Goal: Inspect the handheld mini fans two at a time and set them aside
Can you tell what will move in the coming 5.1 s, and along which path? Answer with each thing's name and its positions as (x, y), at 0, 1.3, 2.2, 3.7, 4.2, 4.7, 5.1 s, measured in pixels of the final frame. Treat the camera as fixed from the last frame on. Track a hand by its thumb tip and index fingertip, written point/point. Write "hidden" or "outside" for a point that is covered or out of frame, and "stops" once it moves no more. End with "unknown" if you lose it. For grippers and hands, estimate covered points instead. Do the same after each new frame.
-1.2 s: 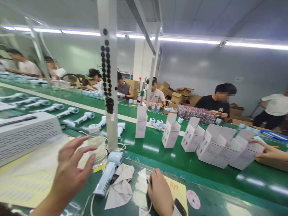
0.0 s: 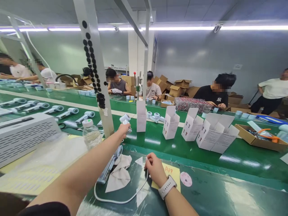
light blue handheld mini fan: (125, 122) (125, 147) (122, 156) (127, 177) outside outside (84, 205)
light blue handheld mini fan: (109, 166) (137, 143) (135, 148) (141, 149) outside outside (110, 195)
white charging cable: (122, 202) outside outside (107, 184) stops
left hand: (132, 120)/(131, 121) (119, 154)/(131, 149) (109, 152)/(128, 158) (117, 192)/(132, 170) (121, 196)/outside outside (77, 195)/(93, 213)
right hand: (146, 161)/(146, 162) (133, 178)/(138, 188) (132, 183)/(129, 196) (144, 184)/(146, 163) outside outside (117, 167)/(122, 165)

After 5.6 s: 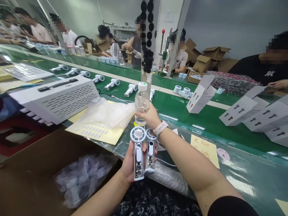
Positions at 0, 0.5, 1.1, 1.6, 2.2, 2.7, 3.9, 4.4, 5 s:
light blue handheld mini fan: (138, 150) (141, 146) (140, 147) (137, 157) (140, 159) (144, 151) (150, 157) (150, 157) (148, 155)
light blue handheld mini fan: (151, 149) (153, 143) (152, 144) (151, 153) (154, 154) (155, 148) (160, 147) (161, 147) (159, 150)
clear plastic bottle with white cap: (142, 104) (195, 183) (188, 195) (162, 102) (138, 104) stops
pale wiping cloth: (162, 136) (162, 136) (162, 136) (162, 136) (162, 136) (178, 145) (169, 176) (170, 176) (180, 185)
left hand: (133, 139)/(144, 152) (135, 137)/(146, 149) (134, 138)/(146, 149) (129, 148)/(144, 163) (131, 148)/(146, 166) (133, 143)/(151, 157) (141, 161)/(156, 170) (141, 160)/(156, 170) (139, 148)/(155, 163)
right hand: (133, 110)/(141, 100) (194, 160)/(177, 176) (185, 168)/(168, 187) (152, 111)/(162, 98) (164, 124)/(164, 122) (187, 142)/(186, 144) (159, 162)/(166, 163) (161, 160)/(167, 163) (169, 186)/(180, 182)

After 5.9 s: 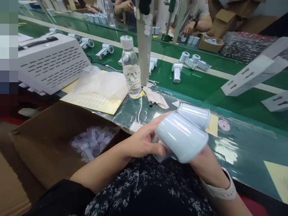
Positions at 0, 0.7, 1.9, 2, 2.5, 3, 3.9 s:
light blue handheld mini fan: (178, 139) (184, 131) (183, 131) (182, 131) (182, 134) (179, 136) (180, 137)
light blue handheld mini fan: (194, 116) (213, 138) (208, 138) (208, 138) (210, 140) (212, 142) (223, 150)
left hand: (166, 143)/(168, 126) (195, 154)/(186, 138) (191, 142)/(185, 137) (190, 142)/(185, 136) (189, 145)/(185, 137) (180, 133)/(180, 131) (193, 149)/(190, 142)
right hand: (173, 152)/(174, 132) (206, 151)/(199, 139) (206, 142)/(195, 142) (207, 142)/(196, 144) (209, 143)/(196, 142) (217, 141)/(198, 146) (228, 143)/(217, 153)

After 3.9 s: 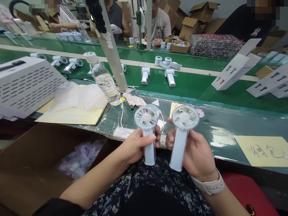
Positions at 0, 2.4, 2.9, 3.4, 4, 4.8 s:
light blue handheld mini fan: (148, 131) hidden (111, 102) (89, 85) (171, 122) (196, 127)
light blue handheld mini fan: (182, 133) hidden hidden (278, 144) (195, 131) (231, 144)
right hand: (186, 126)/(177, 137) (223, 125)/(228, 123) unknown

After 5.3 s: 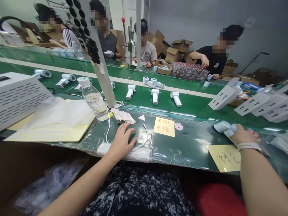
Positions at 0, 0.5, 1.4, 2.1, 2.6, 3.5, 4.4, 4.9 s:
light blue handheld mini fan: (201, 133) (225, 130) stops
light blue handheld mini fan: (210, 136) (225, 126) stops
light blue handheld mini fan: (176, 98) (173, 96) (122, 110) (121, 117) (113, 118) (114, 114) (116, 113) (97, 127)
light blue handheld mini fan: (155, 96) (155, 96) (141, 110) (135, 117) (132, 117) (130, 113) (129, 113) (108, 119)
pale wiping cloth: (123, 116) (123, 116) (123, 116) (123, 116) (123, 116) hidden hidden (128, 119)
white charging cable: (140, 145) (140, 145) (140, 145) (136, 151) (134, 163) (131, 163) (132, 163) (111, 166)
left hand: (134, 137)/(135, 132) (130, 139)/(133, 136) (127, 113)/(139, 115) (117, 112)/(132, 119) (114, 114)/(131, 122) (111, 113)/(128, 122) (113, 114)/(130, 121) (83, 126)/(110, 131)

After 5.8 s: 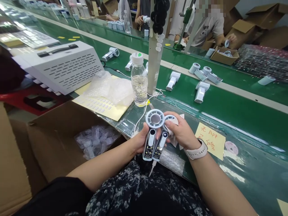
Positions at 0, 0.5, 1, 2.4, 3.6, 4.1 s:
light blue handheld mini fan: (152, 132) (155, 131) (155, 135) (222, 175) (201, 137) (196, 137)
light blue handheld mini fan: (164, 136) (167, 135) (165, 142) hidden (227, 156) (225, 157)
pale wiping cloth: (172, 125) (187, 115) (170, 130) (180, 128) stops
white charging cable: (152, 170) (152, 169) (149, 173) (177, 128) stops
left hand: (144, 123)/(157, 140) (147, 120)/(158, 140) (151, 122)/(161, 142) (213, 170)/(209, 142) (209, 164)/(206, 137) (203, 157)/(195, 138)
right hand: (164, 121)/(162, 117) (182, 105)/(171, 107) (152, 125)/(148, 118) unknown

